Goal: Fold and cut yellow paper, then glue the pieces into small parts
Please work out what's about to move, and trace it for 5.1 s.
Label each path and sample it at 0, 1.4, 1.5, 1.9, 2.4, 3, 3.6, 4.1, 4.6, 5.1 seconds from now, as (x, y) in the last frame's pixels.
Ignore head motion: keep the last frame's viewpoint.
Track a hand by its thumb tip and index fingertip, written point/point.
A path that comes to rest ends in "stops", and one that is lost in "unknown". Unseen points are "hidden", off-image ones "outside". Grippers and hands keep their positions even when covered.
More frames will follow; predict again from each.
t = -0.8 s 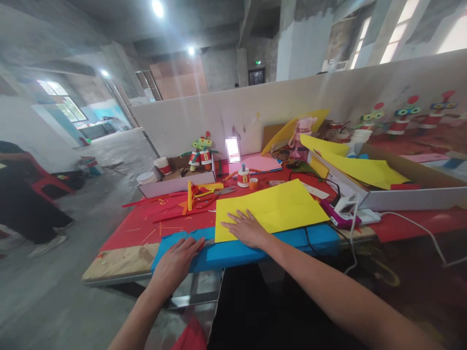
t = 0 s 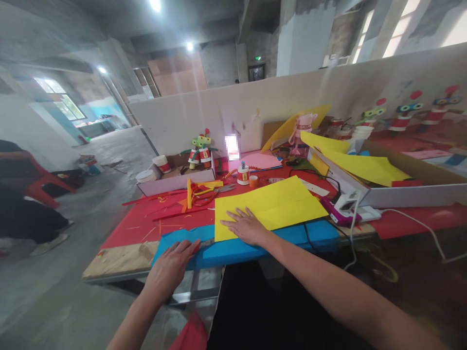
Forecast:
red utility knife: (200, 246) (209, 245) (210, 245) (210, 248) (202, 243) (202, 244) (204, 248) (211, 245) (212, 248) (221, 244)
left hand: (190, 254)/(200, 242) (194, 257)/(209, 241) (193, 257)/(210, 241) (198, 255)/(213, 240) (195, 249)/(204, 237) (198, 250)/(205, 238) (200, 253)/(209, 242) (202, 254)/(213, 244) (203, 256)/(216, 243) (209, 257)/(223, 242)
right hand: (229, 228)/(221, 222) (229, 228)/(220, 222) (229, 228)/(220, 222) (228, 229)/(219, 224) (234, 228)/(224, 223) (241, 227)/(230, 223) stops

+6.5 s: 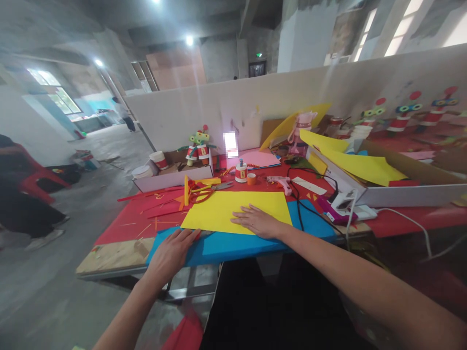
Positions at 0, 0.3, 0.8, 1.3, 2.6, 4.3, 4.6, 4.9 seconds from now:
red utility knife: (198, 236) (199, 236) (204, 237) (209, 236) (195, 242) (172, 240) (171, 238) (179, 237)
left hand: (190, 241)/(203, 230) (191, 242)/(203, 231) (193, 245)/(206, 232) (195, 246)/(211, 232) (184, 249)/(199, 237) (163, 248)/(172, 235) (158, 247)/(171, 234) unknown

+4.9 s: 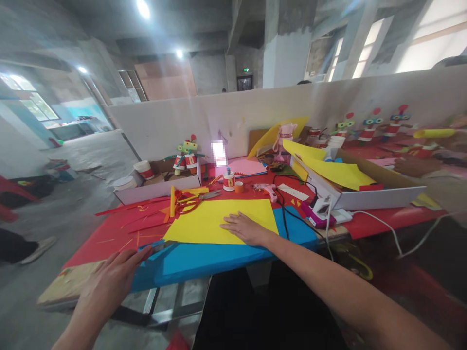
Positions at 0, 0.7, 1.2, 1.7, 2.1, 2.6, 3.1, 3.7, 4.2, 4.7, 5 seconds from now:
red utility knife: (163, 253) (189, 250) (199, 248) (201, 247) (201, 244) (200, 244) (200, 246) stops
right hand: (229, 230)/(220, 227) (232, 230)/(224, 226) (244, 233)/(237, 223) (243, 231)/(236, 226) (239, 229)/(230, 224) (238, 228)/(228, 224) (238, 229)/(228, 225) stops

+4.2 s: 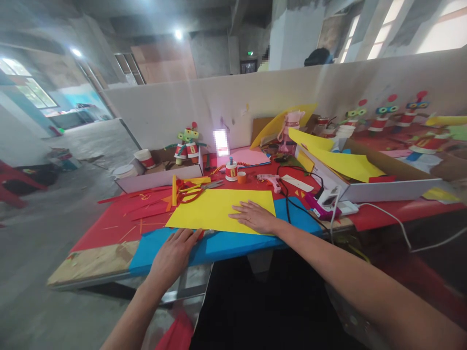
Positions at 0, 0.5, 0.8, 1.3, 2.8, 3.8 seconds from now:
red utility knife: (201, 236) (200, 237) (202, 237) (204, 235) (212, 236) (214, 237)
left hand: (193, 243)/(202, 232) (191, 245)/(203, 233) (192, 244)/(205, 233) (195, 240)/(206, 230) (197, 248)/(213, 233) (203, 245)/(214, 232)

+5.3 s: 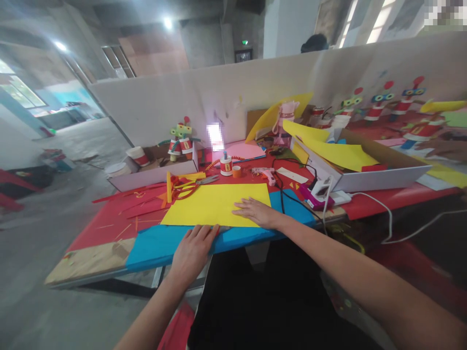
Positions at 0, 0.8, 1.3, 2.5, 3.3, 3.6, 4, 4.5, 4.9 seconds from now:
red utility knife: (217, 231) (226, 231) (228, 228) (226, 235) (234, 234) (235, 236) (242, 234) (248, 236) (254, 235)
left hand: (203, 243)/(217, 228) (212, 242)/(226, 228) (210, 242)/(227, 226) (208, 246)/(225, 230) (215, 247)/(232, 231) (217, 247)/(235, 233) (222, 249)/(239, 233) (227, 249)/(243, 233) (231, 248)/(245, 234)
right hand: (242, 216)/(232, 215) (243, 216)/(232, 214) (259, 206)/(245, 205) (254, 215)/(244, 211) stops

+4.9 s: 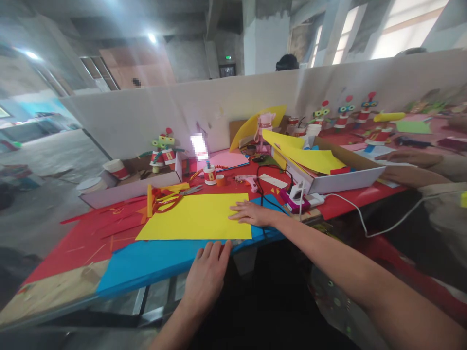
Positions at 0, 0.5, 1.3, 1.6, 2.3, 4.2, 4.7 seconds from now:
yellow paper strip: hidden hidden hidden hidden (176, 195) (248, 194) (271, 192)
red utility knife: (231, 245) (232, 248) (125, 219) (99, 234) (99, 234) (99, 234) hidden
left hand: (214, 260)/(229, 244) (218, 265)/(234, 248) (122, 224)/(125, 219) (175, 230)/(181, 217) (165, 203)/(168, 207) unknown
right hand: (238, 222)/(228, 219) (238, 222)/(228, 219) (217, 249)/(209, 221) (217, 245)/(209, 219) (245, 188)/(250, 170) (245, 170)/(247, 167) (270, 160)/(268, 164)

